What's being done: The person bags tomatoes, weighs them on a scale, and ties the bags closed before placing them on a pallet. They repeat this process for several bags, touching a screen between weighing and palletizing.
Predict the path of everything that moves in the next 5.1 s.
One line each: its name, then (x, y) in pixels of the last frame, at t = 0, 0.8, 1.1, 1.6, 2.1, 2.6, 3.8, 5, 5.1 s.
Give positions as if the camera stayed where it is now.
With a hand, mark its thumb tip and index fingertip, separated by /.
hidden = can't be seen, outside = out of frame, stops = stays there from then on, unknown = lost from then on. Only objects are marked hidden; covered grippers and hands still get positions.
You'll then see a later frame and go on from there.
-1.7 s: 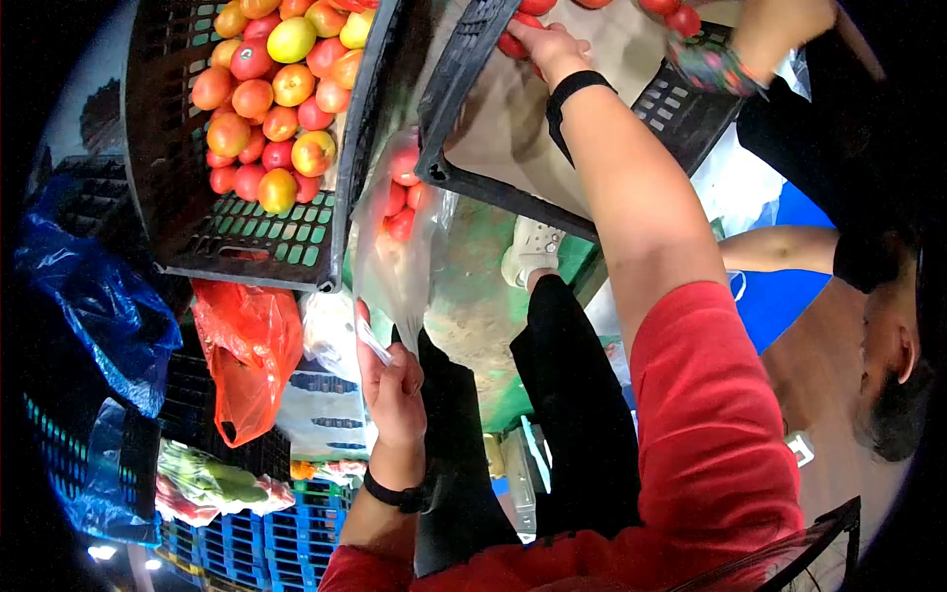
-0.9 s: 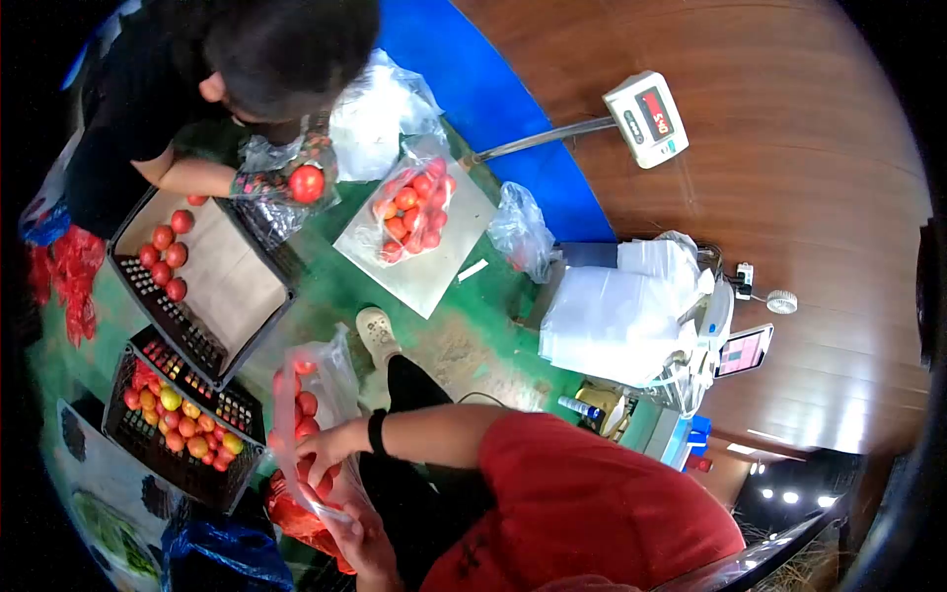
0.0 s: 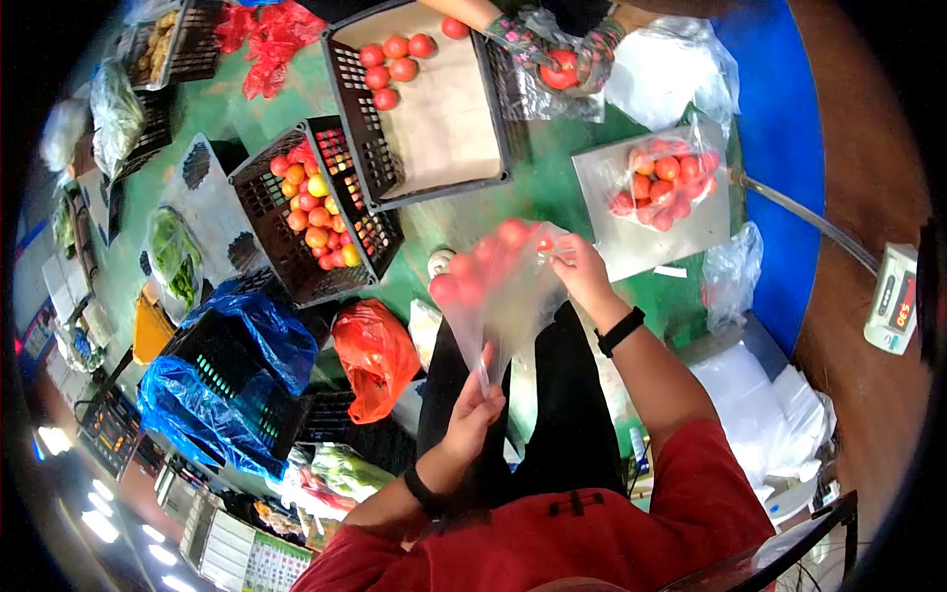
clear plastic bag of tomatoes: (491, 281) (458, 241) (450, 237) (450, 237) (445, 237) (442, 230) (449, 231) (551, 230) (557, 229)
handful of red tomatoes: hidden (371, 94) (379, 88) (378, 93) (421, 109) (417, 223) hidden hidden hidden
handful of red tomatoes: hidden hidden hidden hidden (423, 75) (423, 75) (423, 150) hidden hidden
left hand: (503, 400)/(489, 348) (459, 288)/(457, 261) (446, 277)/(446, 252) (449, 274)/(448, 249) (433, 264)/(428, 246) (419, 256)/(413, 246) (419, 255)/(413, 243) (516, 312)/(497, 283) (525, 318)/(507, 287)
right hand: (551, 256)/(559, 238) (376, 109)/(368, 83) (382, 106)/(368, 77) (383, 110)/(370, 83) (423, 134)/(411, 116) (419, 235)/(419, 218) (425, 144)/(412, 138) (657, 129)/(667, 117) (664, 128)/(673, 116)

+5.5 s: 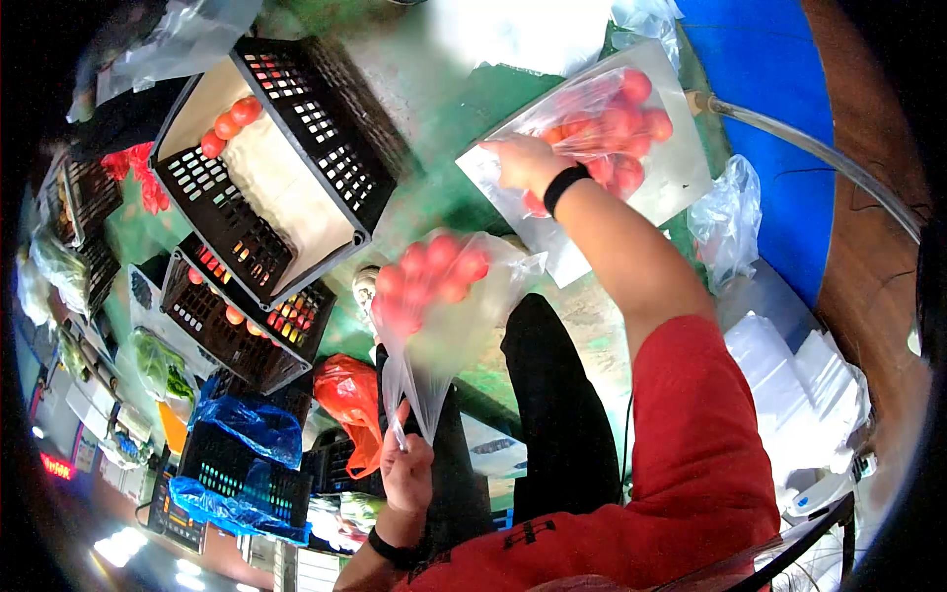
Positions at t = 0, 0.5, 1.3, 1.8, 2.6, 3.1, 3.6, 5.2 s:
clear plastic bag of tomatoes: (432, 292) (457, 338) (613, 195) (606, 185) (604, 192) stops
clear plastic bag of tomatoes: (599, 136) (646, 186) (657, 380) (658, 362) outside outside outside (762, 557)
left hand: (413, 443)/(404, 401) (532, 511)/(498, 425) (586, 294)/(593, 280) (597, 259)/(593, 251) outside outside outside (775, 541)/(776, 537)
right hand: (498, 164)/(489, 142) (706, 275)/(697, 284) (675, 437)/(670, 439) (663, 440)/(652, 442) outside outside outside (762, 536)/(764, 535)

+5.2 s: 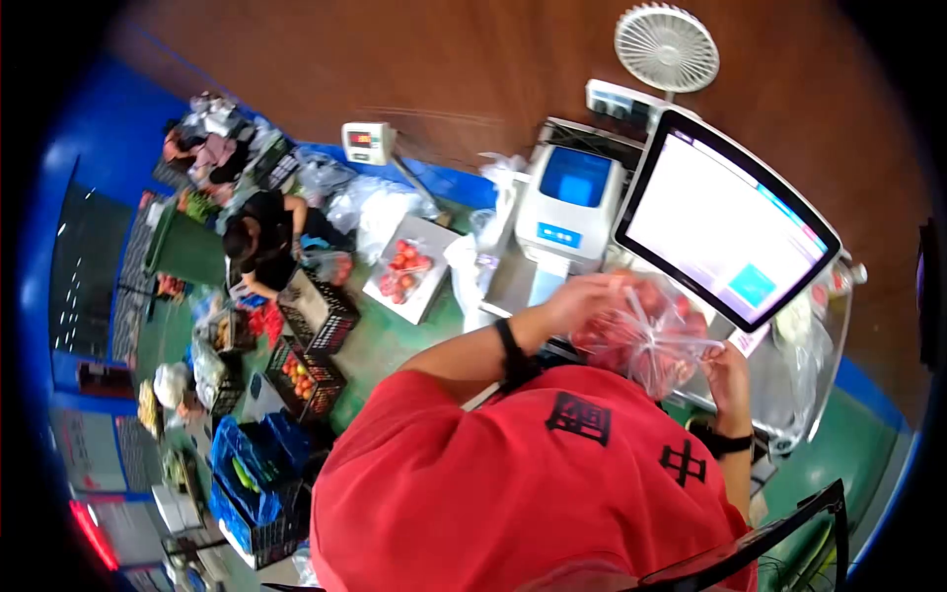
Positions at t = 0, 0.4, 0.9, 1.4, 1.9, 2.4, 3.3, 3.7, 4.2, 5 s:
clear plastic bag of tomatoes: (644, 332) (653, 331) (640, 336) (646, 337) (637, 339) (501, 458) outside (398, 591) (398, 591) hidden
small white label sticker: hidden hidden (554, 262) (611, 306) (595, 360) hidden hidden hidden hidden hidden
left hand: (610, 287)/(626, 287) (630, 324)/(627, 328) (551, 251)/(553, 255) (598, 352)/(623, 331) (549, 424)/(544, 410) (494, 574)/(495, 570) outside outside (219, 558)/(202, 548) (258, 327)/(262, 320)
right hand: (720, 352)/(712, 344) (728, 329)/(732, 332) (731, 356)/(732, 366) (722, 346)/(728, 352) (678, 381)/(683, 383) (449, 530)/(453, 530) outside (394, 581)/(395, 581) (450, 307)/(453, 307) (356, 322)/(358, 319)

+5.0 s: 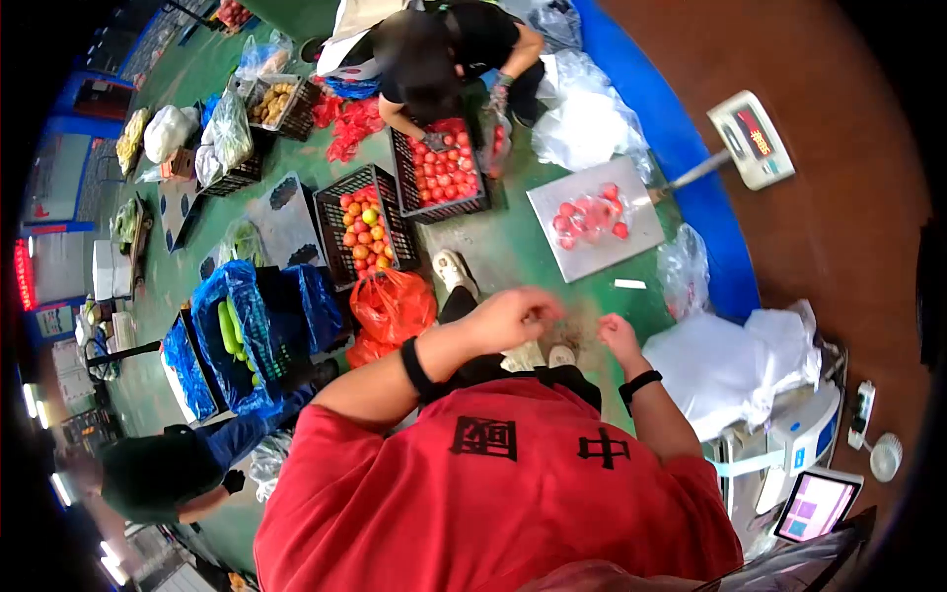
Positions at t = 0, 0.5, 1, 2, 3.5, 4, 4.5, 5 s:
pair of red tomatoes: hidden hidden (442, 177) (444, 178) (390, 195) (452, 141) (617, 163) (601, 211)
pair of red tomatoes: hidden hidden hidden hidden (422, 170) (473, 160) (623, 205) (635, 217)
left hand: (540, 322)/(553, 311) (439, 252)/(443, 251) (486, 241)/(487, 237) (398, 188)/(402, 186) (385, 195)/(396, 194) (463, 162)/(465, 148) (618, 184)/(623, 171) (612, 215)/(617, 206)
right hand: (600, 326)/(599, 318) (442, 192)/(447, 183) (432, 192)/(435, 176) (433, 194)/(436, 181) (419, 159)/(423, 168) (490, 147)/(461, 153) (641, 208)/(618, 185) (646, 210)/(634, 208)

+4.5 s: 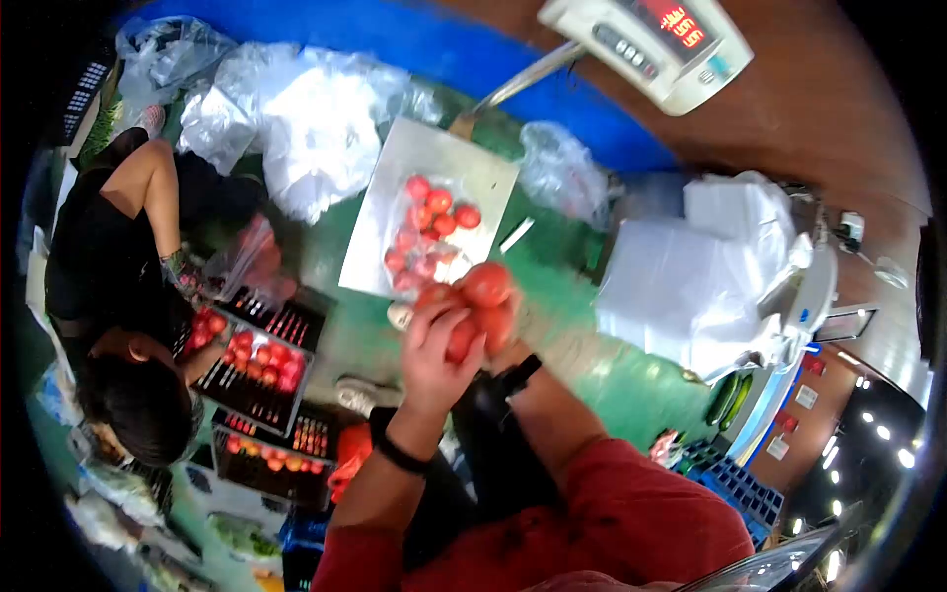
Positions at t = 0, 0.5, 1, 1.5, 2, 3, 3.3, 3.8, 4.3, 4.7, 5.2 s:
pair of red tomatoes: (447, 320) (450, 283) (432, 309) (445, 295) (448, 277) hidden hidden hidden hidden hidden hidden
pair of red tomatoes: (490, 303) (482, 214) (430, 250) hidden hidden hidden hidden hidden hidden hidden hidden
left hand: (475, 332)/(463, 309) (463, 263)/(452, 231) (447, 291)/(443, 284) (442, 267)/(444, 261) (430, 263)/(431, 259) (420, 503)/(418, 499) (441, 504)/(430, 505) (684, 393)/(684, 377) (724, 200)/(744, 150) (686, 142)/(690, 78) (444, 260)/(427, 275)
right hand: (516, 279)/(454, 274) (487, 193)/(469, 201) (431, 239)/(438, 233) (482, 251)/(483, 250) (448, 275)/(444, 267) (628, 448)/(632, 445) (760, 405)/(765, 399) (827, 340)/(837, 334) (777, 342)/(787, 327) (766, 336)/(773, 322) (762, 335)/(767, 322)

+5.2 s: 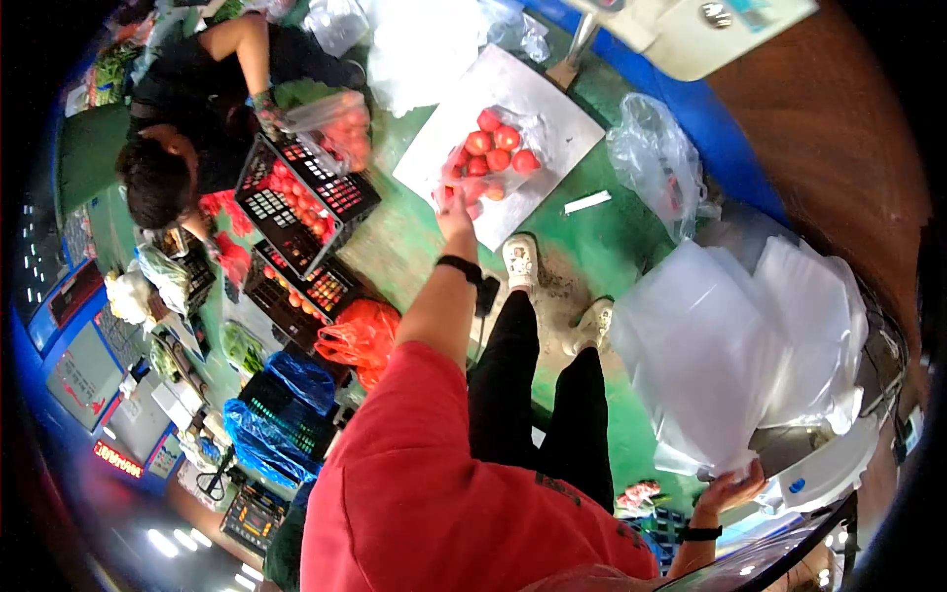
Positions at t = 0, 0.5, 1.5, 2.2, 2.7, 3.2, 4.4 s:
clear plastic bag of tomatoes: (490, 158) (484, 172) (543, 459) (545, 521) (682, 541) (771, 493) (755, 477)
left hand: (464, 185)/(451, 194) (428, 219)/(437, 219) outside outside outside outside/(775, 585) (774, 562)/(786, 555)
right hand: (736, 467)/(757, 457) (740, 461)/(758, 457) (627, 471)/(626, 464) (600, 554)/(603, 543) outside outside (781, 557)/(783, 554)

